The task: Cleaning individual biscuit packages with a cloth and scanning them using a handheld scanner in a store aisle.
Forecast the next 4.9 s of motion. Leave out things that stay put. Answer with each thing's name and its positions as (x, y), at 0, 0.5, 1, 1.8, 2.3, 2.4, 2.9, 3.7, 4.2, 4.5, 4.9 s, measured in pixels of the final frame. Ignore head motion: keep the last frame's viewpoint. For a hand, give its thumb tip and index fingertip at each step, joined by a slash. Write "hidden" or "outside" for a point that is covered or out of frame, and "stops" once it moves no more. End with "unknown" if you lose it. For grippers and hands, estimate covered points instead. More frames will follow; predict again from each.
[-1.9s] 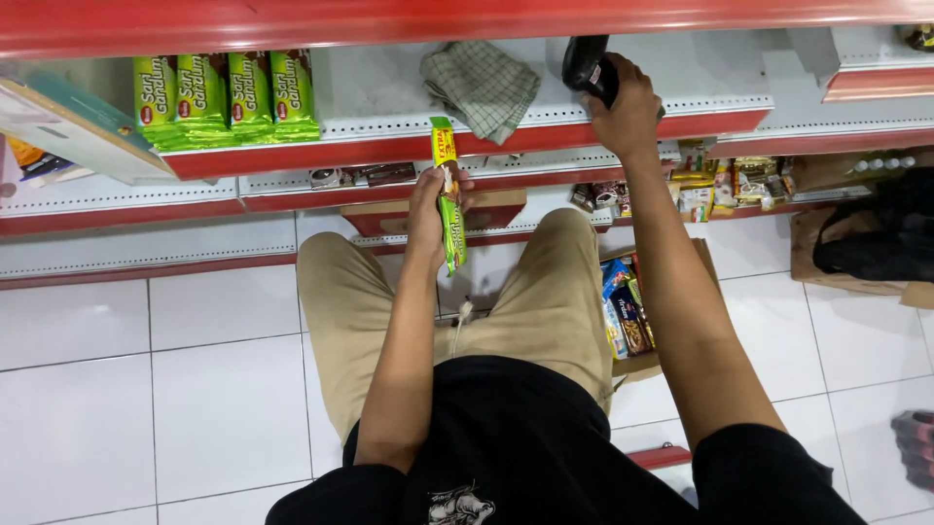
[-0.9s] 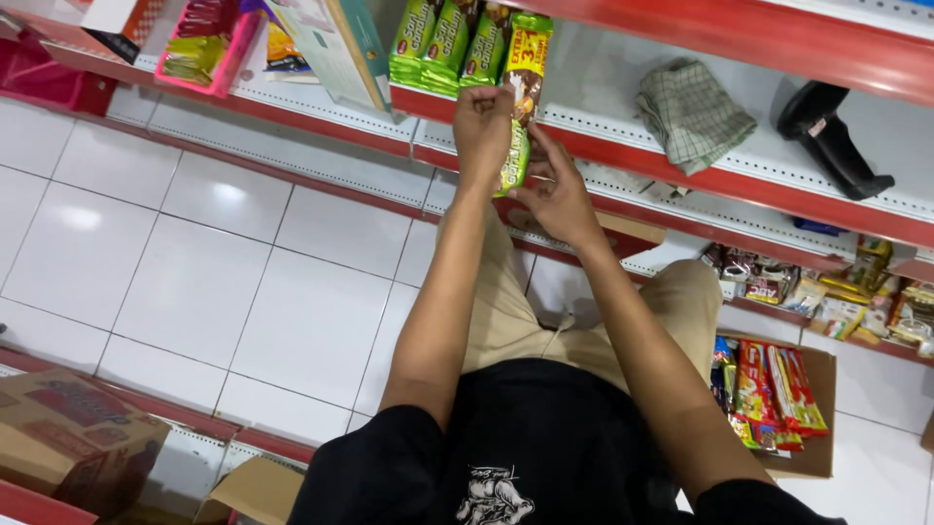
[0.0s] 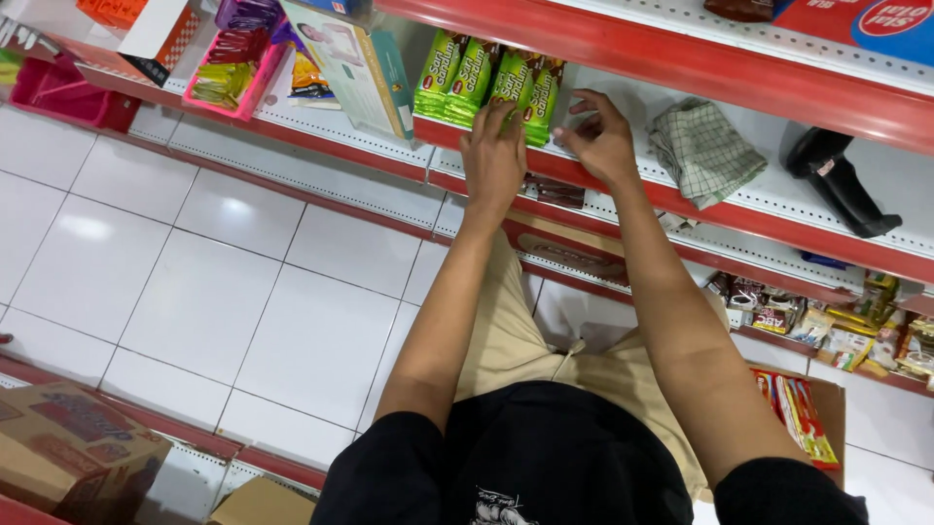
left hand: (521, 129)/(517, 115) (504, 127)/(512, 108) (514, 128)/(511, 109) (492, 131)/(488, 104) (494, 134)/(494, 105) (493, 134)/(492, 105) (508, 140)/(506, 110) (706, 357)/(715, 338) (719, 333)/(719, 314) (707, 324)/(699, 301) (704, 324)/(696, 300)
right hand: (557, 133)/(573, 97) (544, 146)/(556, 101) (546, 148)/(557, 100) (550, 147)/(560, 104) (551, 147)/(560, 104) (551, 146)/(558, 105) (546, 148)/(556, 105) (750, 428)/(751, 419) (695, 439)/(692, 434) (701, 404)/(701, 407) (738, 397)/(729, 394)

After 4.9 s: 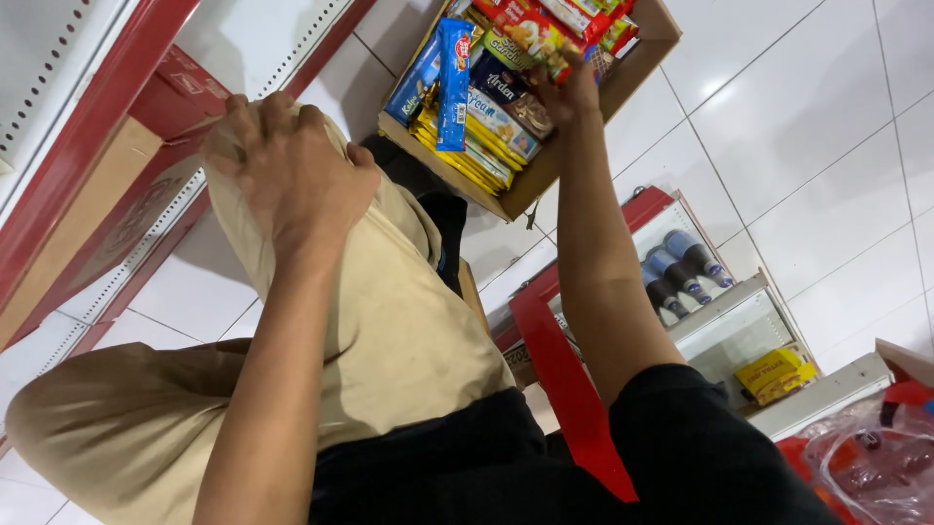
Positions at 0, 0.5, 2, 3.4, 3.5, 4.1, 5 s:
green Sari Gandum biscuit pack: (506, 50) (506, 50) (496, 75) (511, 112) (526, 118) (88, 390) (71, 344)
left hand: (346, 161)/(308, 132) (343, 154)/(304, 128) (330, 141)/(283, 113) (355, 136)/(312, 95) (369, 138)/(343, 118) outside outside
right hand: (564, 49)/(560, 48) (557, 56)/(576, 63) (493, 139)/(507, 120) (525, 154)/(522, 154) (555, 149)/(548, 160) (239, 433)/(215, 434) outside

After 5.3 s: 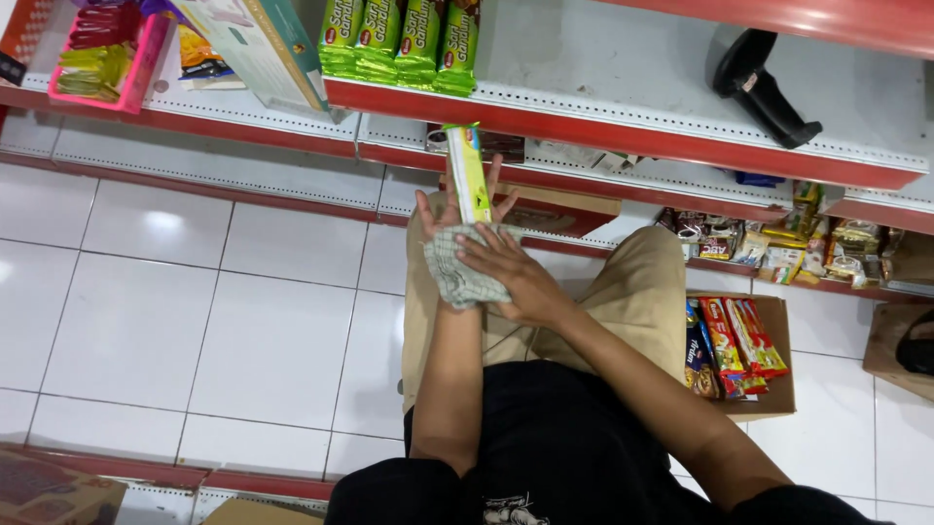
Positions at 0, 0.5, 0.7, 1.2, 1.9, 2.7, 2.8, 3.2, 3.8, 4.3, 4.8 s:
black handheld barcode scanner: (762, 88) (762, 88) (762, 88) (762, 88) (762, 88) (713, 112) (654, 143) (535, 192) (659, 145) (746, 100) (767, 125)
grey checked cloth: (464, 265) (538, 78) (564, 105) (497, 252) (632, 82) (640, 102) stops
green Sari Gandum biscuit pack: (470, 187) (514, 196) (508, 187) (482, 183) (574, 206) (559, 165) (509, 159) (444, 166) (503, 171) (548, 191) (494, 158)
left hand: (417, 194)/(459, 151) (516, 183)/(507, 147) (498, 177)/(488, 145) (433, 191)/(470, 161) (551, 195)/(567, 156) (536, 171)/(518, 148) (490, 165)/(468, 147) (429, 169)/(418, 160) (481, 166)/(465, 156) (527, 176)/(555, 150) (483, 150)/(487, 113)
right hand: (488, 291)/(460, 255) (539, 99)/(549, 84) (580, 106)/(547, 97) (496, 278)/(486, 235) (587, 119)/(612, 69) (686, 148)/(699, 121) (626, 174)/(626, 171) (524, 215)/(530, 214) (635, 183)/(649, 154) (714, 121)/(759, 75) (525, 217)/(526, 184)

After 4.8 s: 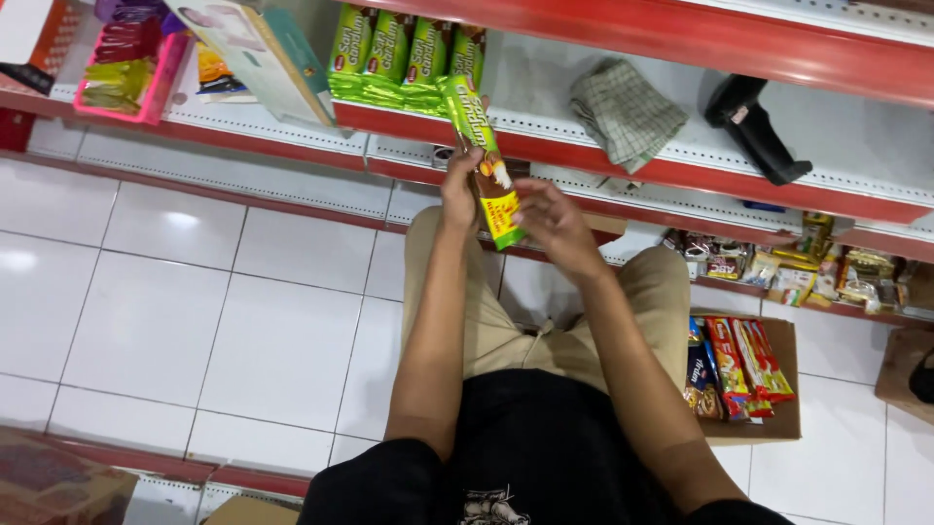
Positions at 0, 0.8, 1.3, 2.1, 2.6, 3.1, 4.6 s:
green Sari Gandum biscuit pack: (483, 160) (512, 116) (462, 77) (467, 67) (445, 79) stops
green Sari Gandum biscuit pack: hidden hidden hidden hidden hidden (685, 370) (699, 347)
left hand: (475, 153)/(480, 117) (451, 163)/(449, 146) (461, 110)/(451, 112) (460, 101)/(457, 103) (472, 133)/(474, 146) (682, 273)/(673, 265) (693, 272)/(682, 250)
right hand: (516, 220)/(517, 188) (546, 101)/(538, 105) (489, 111)/(492, 86) (482, 105)/(495, 75) (500, 124)/(507, 94) (713, 353)/(712, 349) (728, 363)/(713, 348)

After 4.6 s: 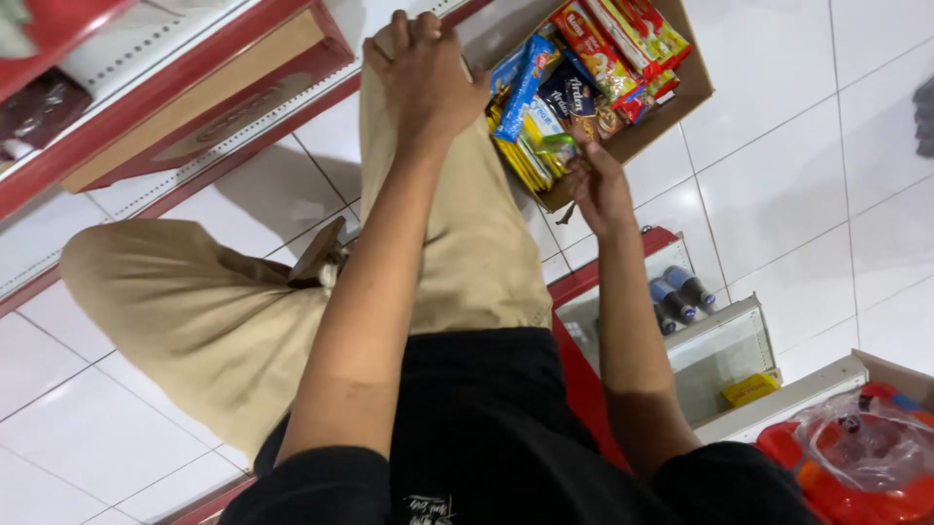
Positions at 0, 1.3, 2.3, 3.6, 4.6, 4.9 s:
green Sari Gandum biscuit pack: (555, 143) outside (93, 296) (149, 264) outside outside
left hand: (469, 74)/(438, 47) outside (84, 304)/(4, 234) (82, 264)/(113, 213) outside outside
right hand: (591, 146)/(571, 132) outside outside outside (132, 155)/(76, 102) (128, 402)/(36, 383)

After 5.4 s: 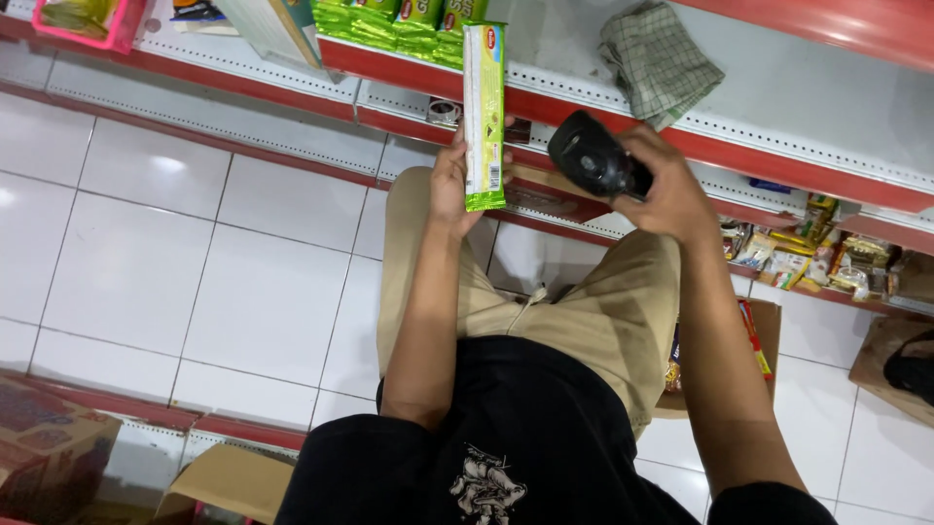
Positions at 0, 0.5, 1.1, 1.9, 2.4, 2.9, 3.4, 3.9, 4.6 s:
black handheld barcode scanner: (601, 160) (746, 83) (782, 92) stops
green Sari Gandum biscuit pack: (485, 117) (564, 134) (470, 52) outside outside outside (394, 39) outside outside
left hand: (459, 134)/(486, 106) (561, 174)/(543, 119) (480, 115)/(448, 61) (427, 34)/outside (420, 16)/outside outside outside outside (419, 16)/outside
right hand: (615, 199)/(608, 151) (727, 106)/(765, 60) (488, 129)/(492, 92) (520, 59)/(520, 52) (519, 58)/(519, 52) (484, 61)/(494, 31) (410, 103)/(412, 98) (437, 43)/(441, 8) (441, 44)/(440, 23)

